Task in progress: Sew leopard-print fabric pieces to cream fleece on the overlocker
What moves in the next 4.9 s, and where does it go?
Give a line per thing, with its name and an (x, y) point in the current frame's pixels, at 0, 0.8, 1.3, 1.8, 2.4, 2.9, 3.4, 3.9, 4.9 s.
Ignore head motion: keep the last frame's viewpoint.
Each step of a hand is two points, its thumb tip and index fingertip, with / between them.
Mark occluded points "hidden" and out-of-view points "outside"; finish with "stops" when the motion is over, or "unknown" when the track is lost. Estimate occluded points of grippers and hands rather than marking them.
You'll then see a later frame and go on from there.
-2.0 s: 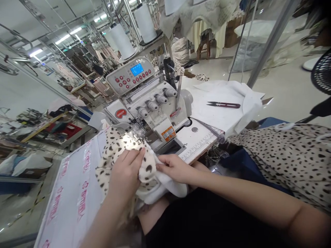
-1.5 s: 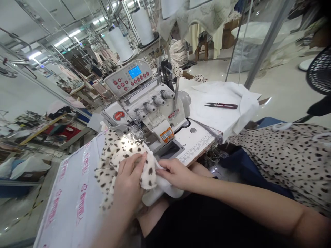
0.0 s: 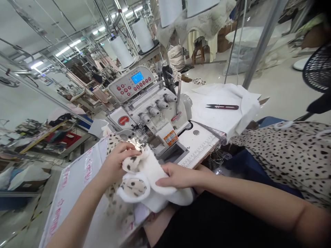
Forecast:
left hand: (135, 161)/(141, 156) (145, 173)/(151, 156) (141, 167)/(146, 154) (150, 167)/(153, 158) (149, 157)/(148, 158) (150, 156)/(150, 157) (143, 188)/(132, 179) (129, 201)/(133, 192) (135, 209)/(144, 199)
right hand: (159, 185)/(156, 184) (164, 181)/(169, 187) (159, 170)/(165, 174) (160, 173)/(170, 177) (154, 166)/(161, 169) (152, 163)/(157, 169) (161, 178)/(164, 179) (166, 177)/(169, 181) (158, 192)/(153, 191)

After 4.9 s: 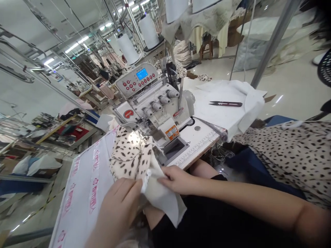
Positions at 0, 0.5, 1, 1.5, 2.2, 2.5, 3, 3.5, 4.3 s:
leopard-print and cream fleece hood with ears: (142, 169) (143, 167) (144, 165) (144, 164) (143, 163) (146, 161) (145, 160) (142, 161) (138, 161)
left hand: (137, 190)/(145, 182) (148, 172)/(148, 160) (148, 169)/(153, 160) (148, 167)/(155, 158) (148, 157)/(152, 149) (145, 162)/(146, 149) (149, 162)/(155, 149) (145, 159)/(150, 146) (163, 175)/(157, 164)
right hand: (158, 179)/(154, 178) (154, 167)/(149, 169) (155, 159)/(159, 163) (156, 162)/(158, 163) (158, 160)/(167, 163) (162, 166)/(170, 169) (162, 167)/(171, 172) (161, 161)/(170, 164) (169, 172)/(165, 175)

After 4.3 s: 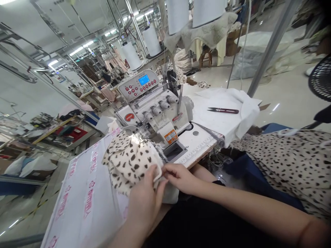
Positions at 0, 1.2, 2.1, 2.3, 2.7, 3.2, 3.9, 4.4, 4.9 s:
leopard-print and cream fleece hood with ears: (137, 164) (142, 168) (143, 171) (142, 171) (140, 166) (141, 170) (137, 170) (144, 173) (147, 175)
left hand: (160, 179)/(155, 168) (148, 161)/(153, 152) (146, 154)/(148, 147) (145, 154)/(148, 148) (151, 160)/(153, 148) (148, 151)/(148, 148) (168, 204)/(170, 198) (129, 202)/(131, 194) (146, 193)/(152, 188)
right hand: (167, 176)/(162, 179) (163, 170)/(171, 172) (162, 164)/(170, 166) (162, 165)/(168, 167) (163, 168)/(172, 171) (157, 160)/(165, 162) (171, 172)/(168, 177) (165, 170)/(166, 168) (166, 173)/(172, 170)

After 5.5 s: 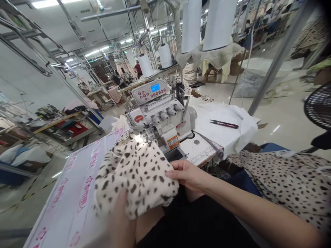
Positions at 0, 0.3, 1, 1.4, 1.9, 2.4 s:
leopard-print and cream fleece hood with ears: (138, 176) (139, 177) (141, 172) (142, 176) (141, 183) (143, 186)
left hand: (130, 195)/(125, 184) (132, 203)/(123, 191) (155, 217)/(156, 223) (174, 233)/(168, 209) (162, 242)/(169, 230) outside
right hand: (167, 177)/(166, 179) (166, 177)/(164, 181) (163, 199)/(163, 192) (176, 220)/(171, 223) (184, 237)/(177, 244) outside

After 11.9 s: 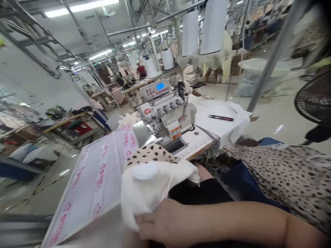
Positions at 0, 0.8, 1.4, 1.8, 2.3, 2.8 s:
leopard-print and cream fleece hood with ears: (153, 180) (157, 172) (159, 186) (155, 197) (144, 200) (152, 189)
right hand: (152, 244)/(144, 241) (173, 146)/(173, 150) (168, 196)/(174, 199) (175, 163)/(177, 166) (185, 175)/(186, 170) (178, 226)/(172, 209)

